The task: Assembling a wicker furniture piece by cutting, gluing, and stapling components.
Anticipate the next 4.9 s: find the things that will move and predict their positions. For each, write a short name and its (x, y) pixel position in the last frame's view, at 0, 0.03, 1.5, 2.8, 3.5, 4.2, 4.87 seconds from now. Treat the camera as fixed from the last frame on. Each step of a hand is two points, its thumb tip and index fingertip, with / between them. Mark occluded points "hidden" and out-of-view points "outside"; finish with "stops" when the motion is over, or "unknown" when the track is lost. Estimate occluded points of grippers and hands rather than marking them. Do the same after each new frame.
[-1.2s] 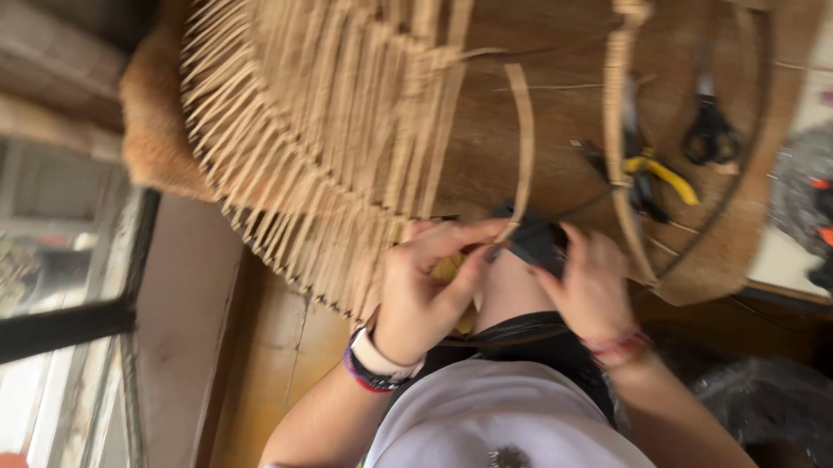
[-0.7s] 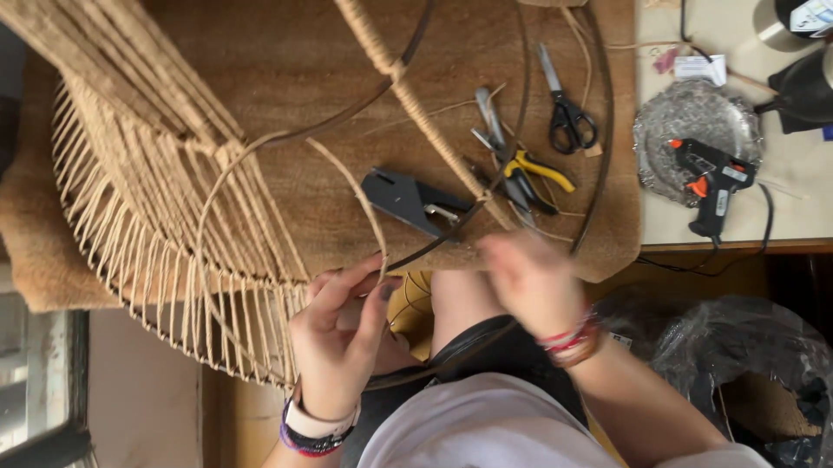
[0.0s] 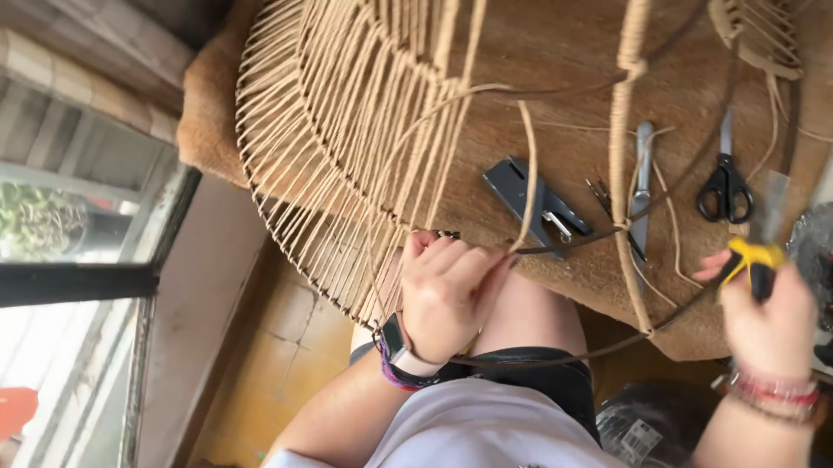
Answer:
yellow and black pliers: (756, 255) (744, 262) (533, 279) (666, 230) (639, 215) stops
small tan paper piece: (737, 229) (737, 229) (737, 229) (737, 229) (755, 260) (779, 303) (715, 322)
left hand: (512, 255)/(503, 258) (511, 254)/(502, 255) (469, 264)/(483, 262) (698, 325)/(713, 310) (752, 214)/(739, 216) (753, 293)/(771, 299) (694, 310)/(690, 327)
right hand: (735, 276)/(718, 260) (714, 284)/(694, 272) (542, 305)/(529, 266) (646, 254)/(679, 227) (799, 322)/outside outside outside/(819, 372)

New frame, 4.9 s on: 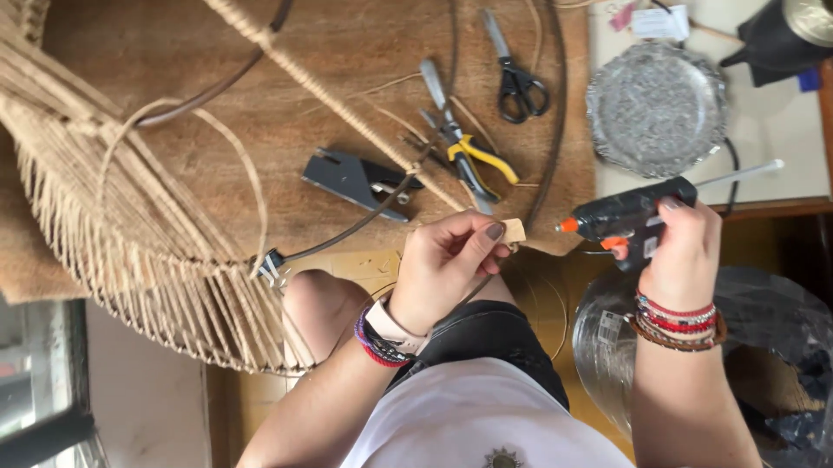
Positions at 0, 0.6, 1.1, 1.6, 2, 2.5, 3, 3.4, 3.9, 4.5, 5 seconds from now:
black and orange glue gun: (634, 217) (454, 290) (467, 285) (472, 282) (482, 274) (500, 261) (605, 168) (648, 142) (499, 232) stops
small tan paper piece: (513, 230) (405, 283) (398, 286) (401, 284) (406, 284) (413, 281) (446, 237) (452, 235) (299, 323) (233, 247) (227, 281)
loose tan wicker cord: (251, 175) (251, 175) (251, 175) (251, 175) (251, 175) (251, 175) (251, 175) (251, 175) (251, 175) (257, 188) (263, 214)
left hand: (496, 227)/(504, 242) (399, 284)/(402, 284) (392, 286)/(398, 285) (394, 284)/(399, 283) (399, 283)/(404, 282) (407, 280)/(413, 279) (432, 239)/(442, 239) (439, 234)/(447, 255) (290, 323)/(303, 319) (229, 243)/(240, 233) (218, 309)/(230, 292)
right hand: (661, 205)/(637, 225) (537, 281)/(551, 272) (537, 282)/(558, 257) (535, 282)/(557, 256) (537, 277)/(561, 252) (543, 270)/(560, 245) (623, 179)/(612, 171) (643, 177)/(637, 159) (400, 264)/(386, 249) (296, 206)/(297, 214) (327, 264)/(331, 262)

